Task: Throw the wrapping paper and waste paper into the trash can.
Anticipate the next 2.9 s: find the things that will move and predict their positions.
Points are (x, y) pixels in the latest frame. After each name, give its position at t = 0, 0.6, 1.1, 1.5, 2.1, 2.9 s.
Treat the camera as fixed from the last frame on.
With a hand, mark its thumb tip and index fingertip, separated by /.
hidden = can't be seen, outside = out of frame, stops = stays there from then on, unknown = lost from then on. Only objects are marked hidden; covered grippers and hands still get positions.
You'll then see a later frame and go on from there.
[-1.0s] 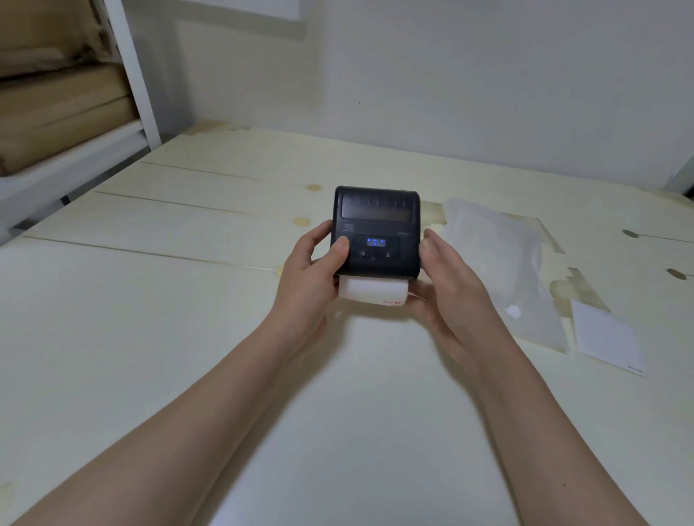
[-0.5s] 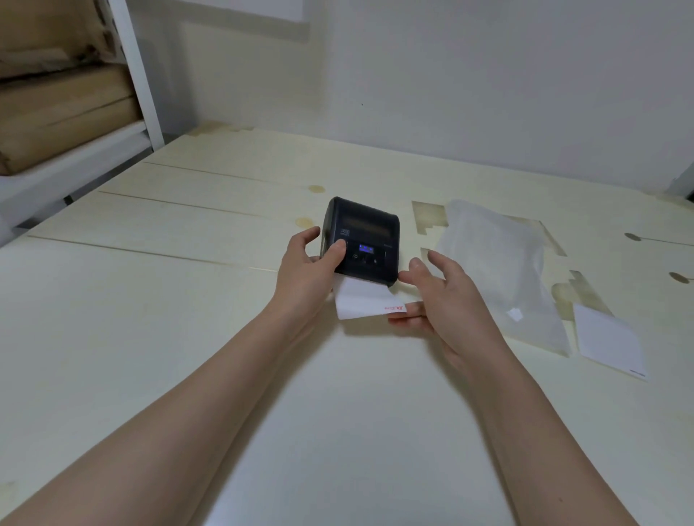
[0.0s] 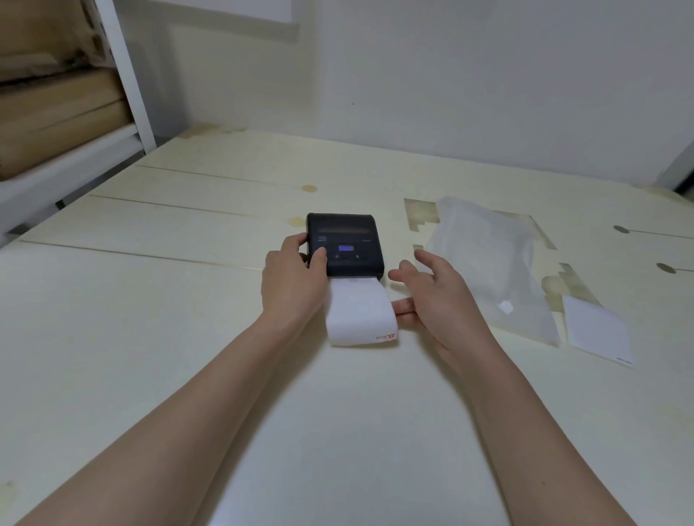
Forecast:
translucent white wrapping paper: (491, 264) (491, 264) (496, 268) (492, 285) (624, 448) outside
small white paper slip: (597, 330) (617, 319) (631, 311) (552, 329) outside outside
left hand: (318, 246)/(307, 231) (450, 264)/(434, 224) (466, 261)/(431, 229) (463, 301)/(451, 247) (648, 376)/(564, 294) outside
right hand: (403, 261)/(417, 244) (562, 294)/(590, 285) (628, 310)/(639, 308) (557, 318)/(561, 319) outside outside

